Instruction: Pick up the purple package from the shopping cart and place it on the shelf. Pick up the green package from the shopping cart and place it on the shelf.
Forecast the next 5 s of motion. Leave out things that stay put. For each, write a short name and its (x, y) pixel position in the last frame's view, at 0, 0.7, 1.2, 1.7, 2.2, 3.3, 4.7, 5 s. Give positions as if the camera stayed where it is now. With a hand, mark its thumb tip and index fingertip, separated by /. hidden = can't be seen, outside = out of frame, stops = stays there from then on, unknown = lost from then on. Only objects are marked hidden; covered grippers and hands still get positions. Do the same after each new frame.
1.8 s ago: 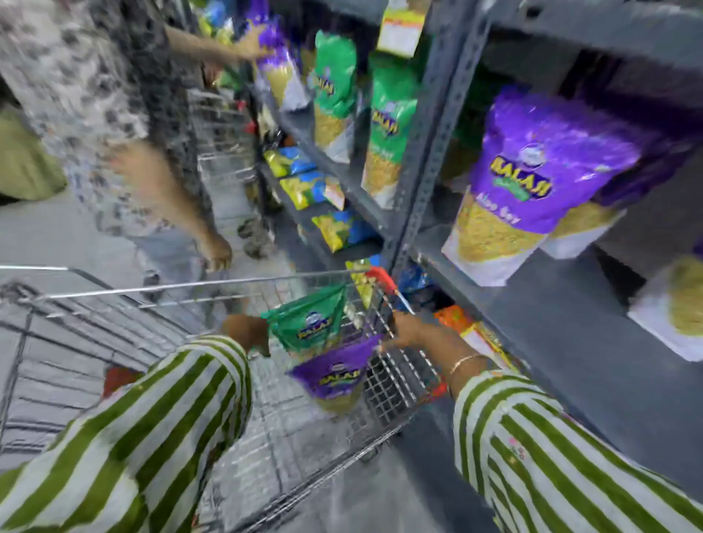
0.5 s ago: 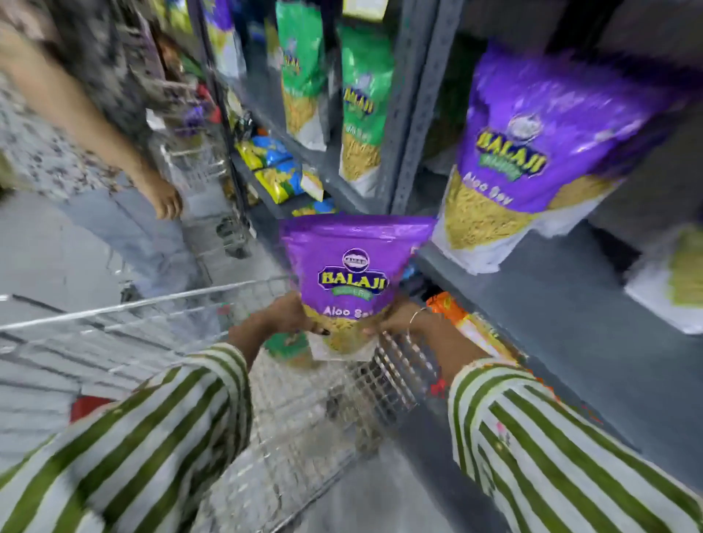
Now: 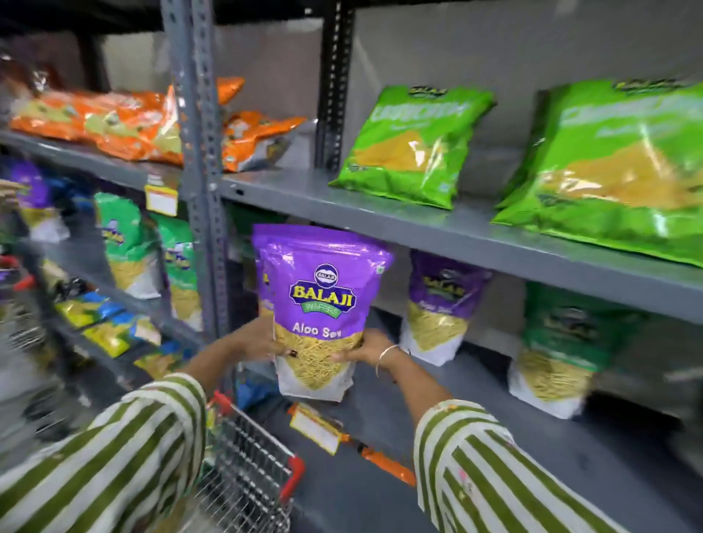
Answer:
purple Balaji Aloo Sev pouch: (321, 313) (416, 330) stops
green Balaji Ratlami Sev pouch: (101, 498) (101, 498) (101, 498) (101, 498) (112, 475) (471, 367) (607, 416) (601, 418)
left hand: (297, 370)/(297, 343) (380, 365)/(380, 348) (286, 401)/(289, 406) (147, 531)/outside outside (426, 402)/(415, 375) (559, 462)/(536, 432) (553, 463)/(531, 436)
right hand: (334, 363)/(337, 342) (413, 379)/(418, 361) (344, 395)/(364, 407) (192, 498)/(207, 470) (173, 521)/(183, 489) (464, 415)/(471, 380) (589, 484)/(599, 461) (590, 485)/(599, 464)

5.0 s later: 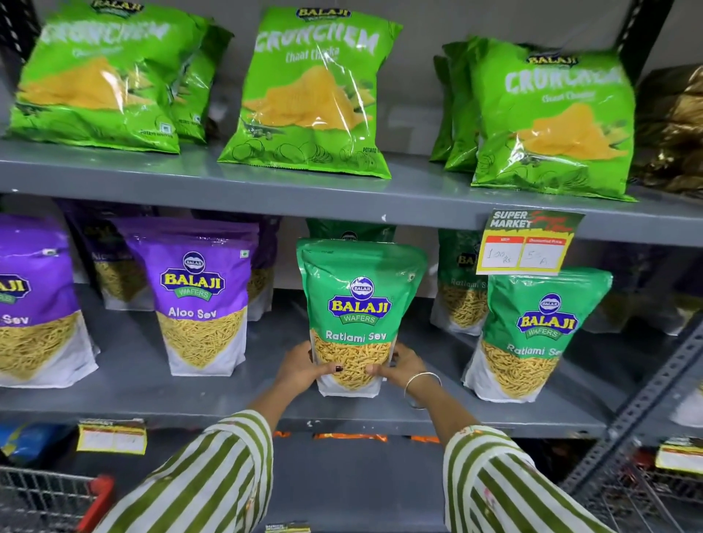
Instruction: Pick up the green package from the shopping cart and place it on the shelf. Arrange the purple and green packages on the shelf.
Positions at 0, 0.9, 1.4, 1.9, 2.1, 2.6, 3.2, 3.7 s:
purple Balaji Aloo Sev pouch: (198, 297) (195, 296) (196, 309) (188, 306) stops
left hand: (341, 365)/(328, 351) (184, 353)/(172, 330) (180, 365)/(159, 349) (176, 360)/(156, 344) (177, 359)/(156, 344) (165, 390)/(138, 399) (345, 375)/(324, 343) (335, 370)/(320, 342)
right hand: (364, 370)/(374, 351) (213, 344)/(229, 321) (202, 367)/(235, 341) (201, 362)/(231, 336) (201, 361)/(231, 335) (244, 377)/(271, 358) (376, 370)/(392, 347) (367, 370)/(380, 348)

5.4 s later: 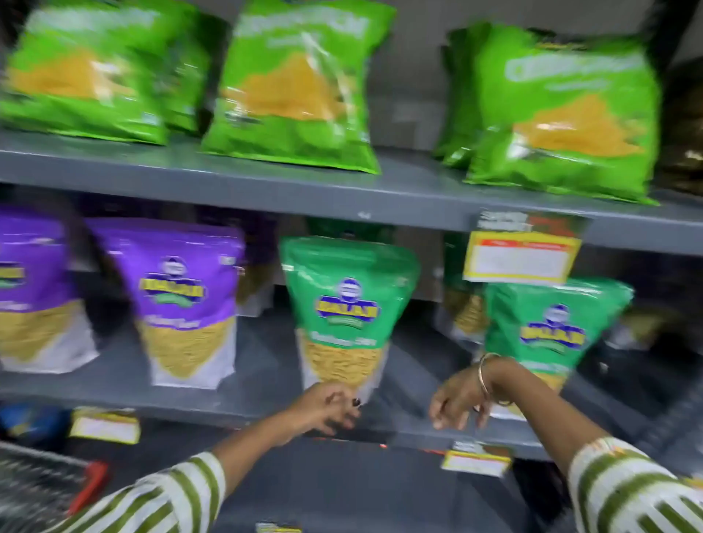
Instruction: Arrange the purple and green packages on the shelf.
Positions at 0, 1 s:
purple Balaji Aloo Sev pouch: (33, 291) outside
left hand: (360, 403)/(360, 405) (19, 315)/outside
right hand: (435, 428)/(433, 422) (41, 317)/(77, 305)

